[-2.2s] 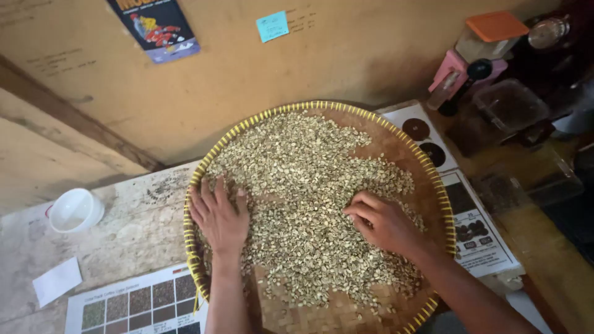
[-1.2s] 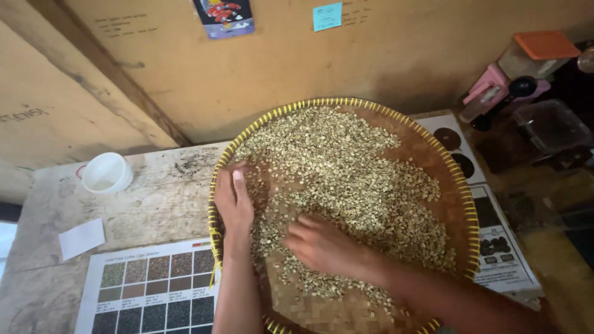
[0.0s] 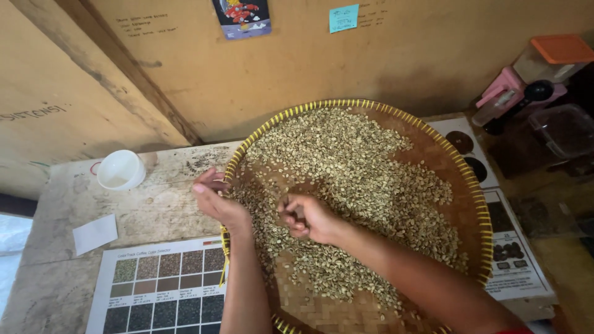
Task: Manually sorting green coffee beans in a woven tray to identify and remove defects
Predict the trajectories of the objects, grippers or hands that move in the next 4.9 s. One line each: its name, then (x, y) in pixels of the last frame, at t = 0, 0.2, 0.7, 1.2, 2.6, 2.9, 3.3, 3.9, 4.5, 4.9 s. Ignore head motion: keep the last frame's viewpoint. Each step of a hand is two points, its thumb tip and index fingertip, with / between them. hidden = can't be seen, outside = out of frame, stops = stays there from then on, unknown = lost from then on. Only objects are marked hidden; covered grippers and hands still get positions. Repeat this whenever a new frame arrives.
left hand: (192, 188)/(215, 170) (200, 182)/(221, 167) (222, 171)/(237, 161) (281, 180)/(282, 173) (287, 186)/(288, 182) (282, 181)/(282, 179) (285, 176)/(282, 175) (291, 181)/(289, 174) (279, 178)/(276, 174) (280, 175)/(278, 170)
right hand: (288, 207)/(282, 206) (269, 211)/(268, 217) (311, 195)/(304, 181) (306, 187)/(301, 182) (314, 171)/(309, 175) (317, 169)/(313, 176) (323, 167)/(322, 177) (587, 181)/(587, 182) (355, 268)/(335, 241) (363, 220)/(345, 207)

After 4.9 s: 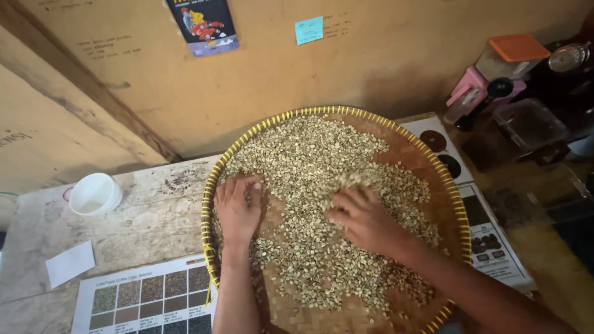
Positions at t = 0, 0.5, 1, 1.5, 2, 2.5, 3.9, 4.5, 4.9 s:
left hand: (258, 185)/(256, 180) (348, 220)/(350, 200) (328, 209)/(330, 204) (317, 207)/(316, 197) (309, 196)/(310, 185) (308, 193)/(310, 183) (304, 191)/(305, 185) stops
right hand: (343, 223)/(325, 212) (360, 193)/(358, 179) (352, 207)/(345, 199) (356, 216)/(351, 214) (320, 269)/(327, 263) (340, 265)/(322, 257) (325, 240)/(323, 239) (334, 218)/(333, 226) (331, 235)/(329, 237)

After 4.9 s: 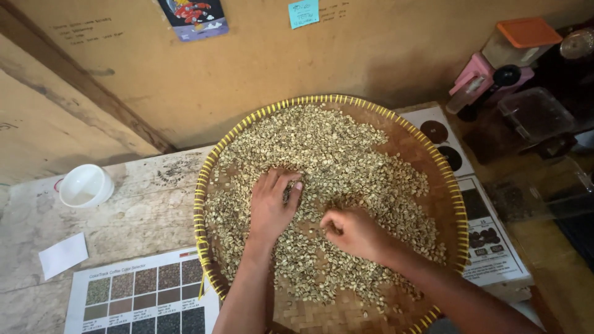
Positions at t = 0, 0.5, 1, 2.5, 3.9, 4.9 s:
left hand: (299, 185)/(299, 178) (300, 184)/(301, 178) (300, 184)/(300, 178) (299, 185)/(299, 178) (302, 187)/(302, 181) (336, 222)/(343, 203)
right hand: (327, 229)/(325, 231) (325, 238)/(315, 232) (321, 239)/(317, 233) (312, 236)/(309, 234) (568, 188)/(564, 172) (383, 199)/(379, 201)

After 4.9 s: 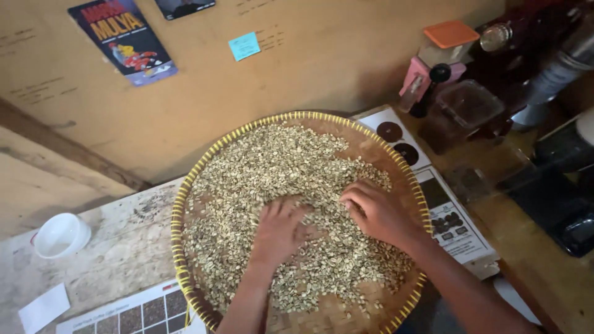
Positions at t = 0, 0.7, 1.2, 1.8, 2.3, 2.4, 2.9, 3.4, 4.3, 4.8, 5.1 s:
left hand: (307, 229)/(312, 211) (267, 201)/(253, 186) (273, 204)/(270, 188) (269, 199)/(264, 185) (268, 199)/(263, 185) (267, 199)/(263, 185) (312, 225)/(310, 208) (287, 210)/(280, 201) (265, 191)/(256, 178) (308, 214)/(302, 200) (298, 211)/(303, 199)
right hand: (345, 200)/(342, 202) (361, 187)/(353, 180) (342, 262)/(338, 263) (322, 264)/(313, 264) (323, 256)/(322, 260) (339, 246)/(336, 256) (329, 237)/(328, 237) (326, 221)/(327, 219) (328, 196)/(325, 192) (331, 192)/(327, 190) (333, 191)/(328, 187)

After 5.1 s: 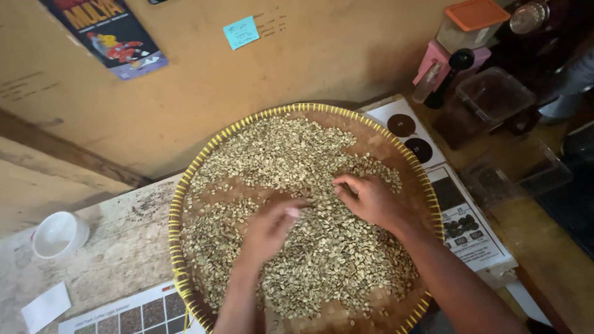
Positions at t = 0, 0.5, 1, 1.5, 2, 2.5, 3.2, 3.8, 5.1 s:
left hand: (300, 215)/(305, 203) (281, 197)/(270, 179) (295, 212)/(300, 203) (274, 237)/(277, 239) (351, 256)/(352, 232) (291, 226)/(296, 207) (279, 218)/(288, 207) (317, 241)/(316, 229) (317, 235)/(315, 222)
right hand: (338, 192)/(333, 188) (337, 194)/(332, 190) (337, 193)/(331, 190) (331, 198)/(326, 191) (338, 190)/(331, 185) (341, 227)/(333, 217) (343, 260)/(336, 251) (333, 271)/(330, 268) (334, 268)/(328, 258)

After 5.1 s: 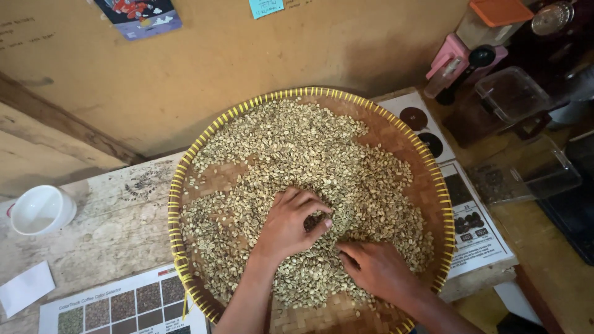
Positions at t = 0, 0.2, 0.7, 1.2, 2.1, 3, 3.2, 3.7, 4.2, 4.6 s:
left hand: (332, 223)/(330, 209) (333, 223)/(331, 209) (329, 220)/(330, 214) (326, 219)/(326, 204) (280, 184)/(280, 176) (272, 180)/(270, 172) (311, 195)/(313, 184) (297, 207)/(299, 187) (270, 174)/(254, 159) (266, 176)/(258, 161)
right hand: (343, 257)/(337, 246) (343, 254)/(342, 253) (363, 249)/(366, 253) (522, 181)/(513, 165) (338, 224)/(332, 213) (313, 227)/(309, 211) (340, 204)/(334, 197) (353, 187)/(351, 167) (331, 157)/(334, 132) (300, 208)/(295, 184)

